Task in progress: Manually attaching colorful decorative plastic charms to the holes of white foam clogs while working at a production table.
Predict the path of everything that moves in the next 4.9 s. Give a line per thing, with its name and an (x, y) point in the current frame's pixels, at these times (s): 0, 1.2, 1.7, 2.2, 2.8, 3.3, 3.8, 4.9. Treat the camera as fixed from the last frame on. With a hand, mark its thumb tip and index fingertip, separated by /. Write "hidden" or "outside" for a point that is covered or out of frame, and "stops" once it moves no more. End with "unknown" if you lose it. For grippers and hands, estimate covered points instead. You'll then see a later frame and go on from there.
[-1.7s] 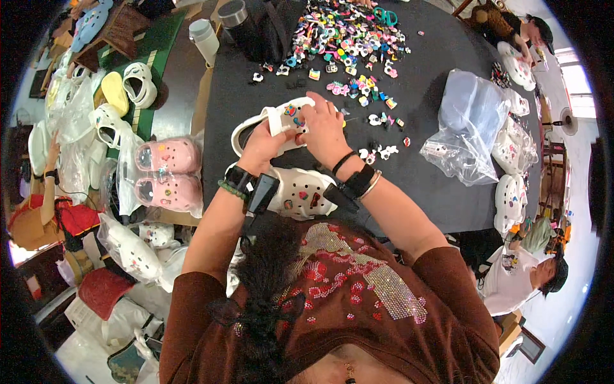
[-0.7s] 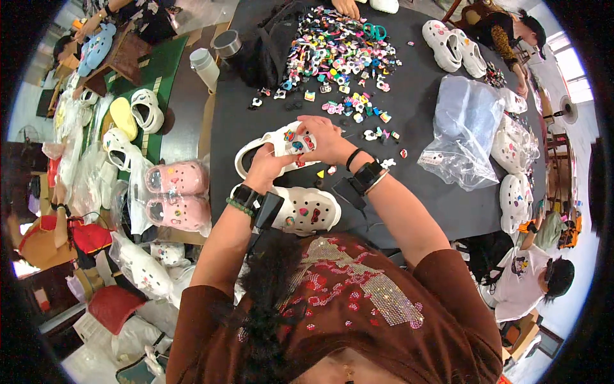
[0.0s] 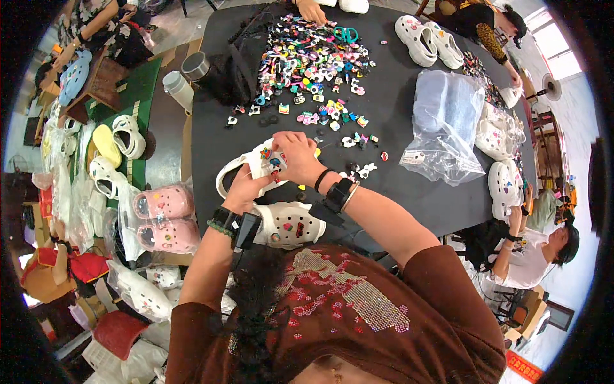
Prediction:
white clog with red and blue charms: (257, 167) (258, 166) (256, 168) (254, 167) (264, 165) (269, 157) stops
round pink charm: hidden hidden hidden hidden hidden hidden (354, 120) (283, 211)
left hand: (273, 177)/(267, 159) (278, 180)/(272, 163) (280, 182)/(273, 162) (274, 173)/(268, 163) (257, 171)/(251, 157) (259, 190)/(259, 176) (247, 236)/(243, 232) (273, 198)/(264, 206)
right hand: (280, 175)/(276, 149) (284, 179)/(275, 142) (283, 179)/(274, 145) (278, 170)/(274, 139) (303, 149)/(304, 137) (344, 101)/(338, 94) (354, 121)/(355, 118) (281, 212)/(282, 209)

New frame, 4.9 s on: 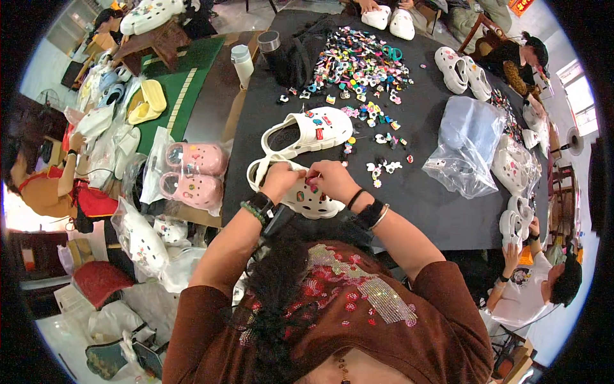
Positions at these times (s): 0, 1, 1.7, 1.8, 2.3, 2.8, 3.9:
white clog with assorted charms: (302, 192) (304, 193) (307, 194) (307, 195) (307, 194) (302, 189) (312, 169)
round pink charm: (313, 181) hidden (309, 179) (309, 180) (311, 188) (308, 179) (314, 153)
left hand: (305, 170)/(294, 178) (306, 173)/(299, 172) (307, 179)/(294, 176) (307, 180)/(295, 175) (309, 181)/(294, 175) (283, 187)/(274, 174) (285, 174)/(290, 143)
right hand: (311, 182)/(312, 179) (306, 182)/(304, 161) (311, 182)/(309, 171) (310, 182)/(311, 170) (308, 179)/(312, 166) (327, 184)/(329, 171) (371, 170)/(373, 164)

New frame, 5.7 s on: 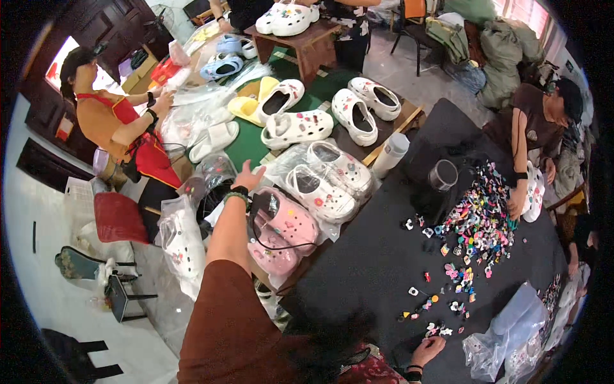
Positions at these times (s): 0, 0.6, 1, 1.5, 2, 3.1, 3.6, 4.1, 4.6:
bagged pair of pink clogs: (282, 230) (288, 241) (272, 274) outside outside (542, 312) hidden hidden hidden
bagged pair of white clogs: (328, 180) (328, 180) (318, 205) (463, 381) hidden (516, 317) (514, 363) stops
left hand: (264, 167)/(249, 161) (265, 179)/(264, 175) (257, 232)/(253, 207) (364, 374)/(394, 369) unknown
right hand: (428, 341)/(431, 343) (429, 338)/(431, 339) (418, 327)/(434, 313) outside/(443, 340) outside/(500, 381) (541, 329)/(537, 329) (517, 277)/(519, 273) (525, 321)/(533, 317) (484, 319)/(492, 314)

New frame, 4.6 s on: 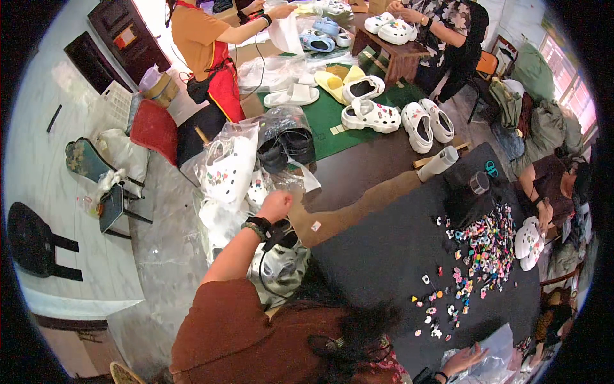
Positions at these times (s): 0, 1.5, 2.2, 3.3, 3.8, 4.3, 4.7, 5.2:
clear plastic bag: (228, 168) (254, 147) (457, 263) (416, 267) (413, 263) (424, 284) (387, 233) (382, 236)
white clog with green charm: hidden hidden hidden (421, 245) (429, 248) (432, 266) (465, 287) (429, 287)
white clog with pink and gold charms: hidden hidden hidden (384, 268) (394, 270) (399, 297) (423, 309) (394, 302)
left hand: (292, 200)/(291, 199) (242, 159)/(230, 150) (373, 230)/(390, 224) (377, 218)/(377, 202) (388, 222)/(383, 220) (398, 225)/(398, 227) (341, 172)/(338, 180) (329, 238)/(338, 204)
right hand: (467, 349)/(475, 347) (425, 337)/(425, 333) (389, 317)/(397, 304) (414, 301)/(429, 289) (423, 289)/(429, 282) (445, 313)/(449, 308) (450, 339)/(458, 338) (411, 325)/(414, 327)

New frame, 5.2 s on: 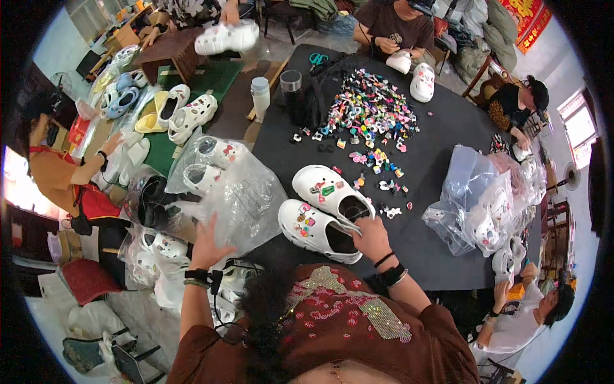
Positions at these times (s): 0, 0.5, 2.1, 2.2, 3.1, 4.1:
clear plastic bag: (240, 204) (211, 188) (93, 165) (128, 151) (134, 146) (142, 153)
white clog with green charm: (332, 193) (335, 193) (323, 194) (335, 193) (350, 202) (334, 228)
white clog with pink and gold charms: (319, 230) (318, 230) (311, 235) (322, 232) (323, 216) (298, 205)
left hand: (225, 241)/(204, 212) (173, 216)/(174, 215) (137, 172)/(132, 159) (161, 157)/(160, 159) (154, 153)/(144, 147) (296, 241)/(287, 222)
right hand: (353, 231)/(358, 229) (353, 232)/(355, 227) (336, 234)/(345, 220) (345, 228)/(355, 217) (351, 223)/(358, 222) (359, 206)/(366, 195)

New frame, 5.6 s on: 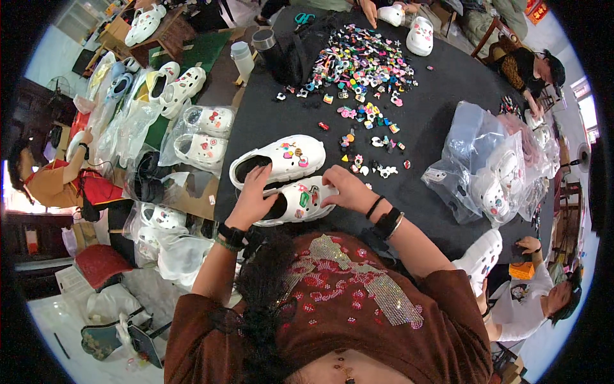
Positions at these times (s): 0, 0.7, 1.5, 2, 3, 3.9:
left hand: (272, 194)/(269, 164) (303, 204)/(302, 203) (306, 201)/(309, 193) (307, 203)/(311, 193) (305, 203)/(310, 195) (306, 199)/(309, 203)
right hand: (323, 204)/(327, 184) (312, 195)/(317, 181) (319, 198)/(316, 183) (320, 187)/(314, 182) (314, 188)/(315, 182) (313, 179)/(315, 177)

